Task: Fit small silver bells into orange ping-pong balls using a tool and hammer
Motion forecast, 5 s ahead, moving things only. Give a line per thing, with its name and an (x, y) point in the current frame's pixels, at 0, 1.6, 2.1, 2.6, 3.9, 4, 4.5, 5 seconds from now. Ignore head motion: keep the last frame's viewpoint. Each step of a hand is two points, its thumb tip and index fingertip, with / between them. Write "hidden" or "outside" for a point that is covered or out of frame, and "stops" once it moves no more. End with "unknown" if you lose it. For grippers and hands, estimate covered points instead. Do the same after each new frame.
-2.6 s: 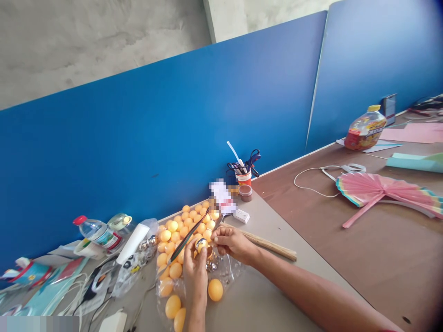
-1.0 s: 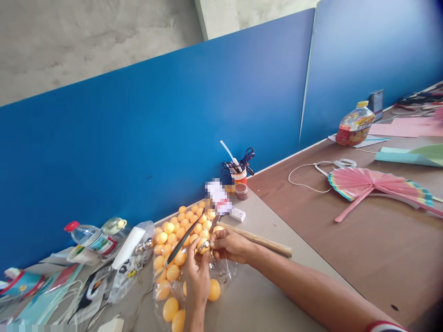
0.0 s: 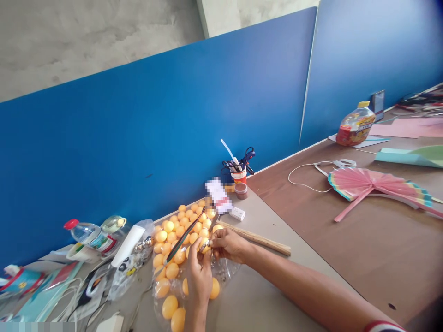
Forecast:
orange ping-pong ball with silver metal pieces: (204, 245) (194, 247) (193, 245) (199, 244) (202, 244) (202, 244) (200, 244) (197, 244)
left hand: (209, 246)/(202, 239) (191, 243)/(192, 238) (193, 244)/(188, 235) unknown
right hand: (205, 244)/(213, 244) (219, 266)/(216, 265) (207, 241)/(212, 241) (204, 248)/(208, 247) (203, 247)/(212, 248) (204, 248)/(212, 248) (208, 243)/(214, 243) (219, 264)/(214, 261)

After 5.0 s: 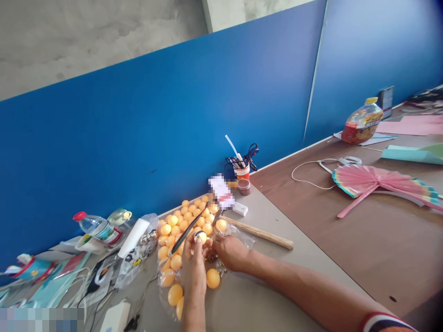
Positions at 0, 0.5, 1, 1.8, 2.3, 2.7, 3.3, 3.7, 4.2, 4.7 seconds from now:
right hand: (222, 257)/(216, 254) (218, 244)/(215, 247) (215, 243)/(214, 242) (216, 245)/(217, 247) (217, 248)/(214, 245) (216, 241)/(215, 238) (211, 228)/(214, 229) (209, 236)/(213, 236) (209, 239)/(212, 239) (207, 239)/(213, 240)

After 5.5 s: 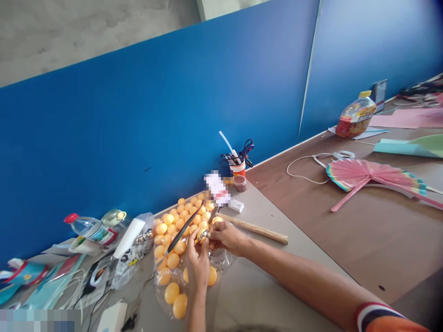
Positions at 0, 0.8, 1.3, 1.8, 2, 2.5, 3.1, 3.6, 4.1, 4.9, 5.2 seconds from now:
orange ping-pong ball with silver metal pieces: (203, 236) (192, 236) (192, 237) (196, 234) (197, 235) (197, 235) (197, 235) (198, 234) (200, 235) stops
left hand: (205, 235)/(199, 229) (191, 233)/(189, 231) (191, 233)/(189, 232) (196, 234)/(194, 229) (197, 235)/(195, 229) (197, 234)/(196, 229) (198, 234)/(195, 230) (198, 234)/(194, 229) (200, 235)/(196, 228) (202, 235)/(197, 230) (204, 235)/(197, 228)
right hand: (203, 236)/(211, 236) (220, 248)/(216, 250) (213, 240)/(209, 239) (207, 237)/(206, 235) (205, 237)/(206, 234) (204, 228)/(210, 232) (202, 230)/(212, 240) (204, 237)/(206, 237) (203, 241)/(205, 240) (204, 239)/(208, 239) (204, 240)/(209, 238)

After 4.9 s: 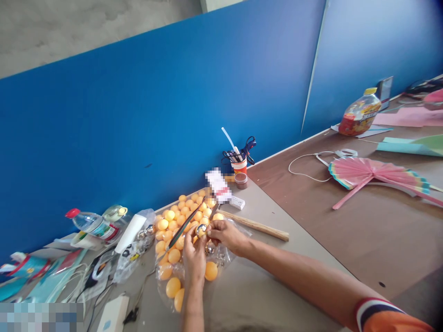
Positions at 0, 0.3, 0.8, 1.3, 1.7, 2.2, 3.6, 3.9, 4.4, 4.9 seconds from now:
right hand: (205, 235)/(209, 235) (205, 236)/(210, 235) (204, 235)/(209, 235) (205, 235)/(208, 234) (205, 236)/(209, 234) (207, 236)/(210, 235) (209, 233)/(212, 231) (210, 233)/(213, 231) (211, 236)/(212, 233) (206, 225)/(211, 228)

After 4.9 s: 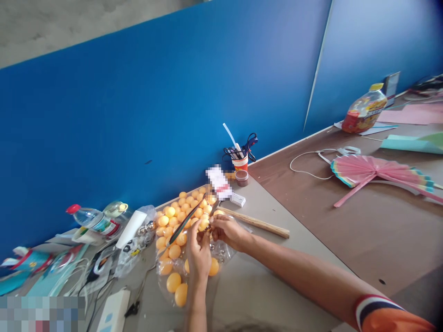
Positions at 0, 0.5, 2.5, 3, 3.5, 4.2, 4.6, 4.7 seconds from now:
right hand: (207, 221)/(211, 224) (208, 214)/(210, 225) (213, 225)/(212, 226) (207, 224)/(208, 224) (205, 231)/(208, 229) stops

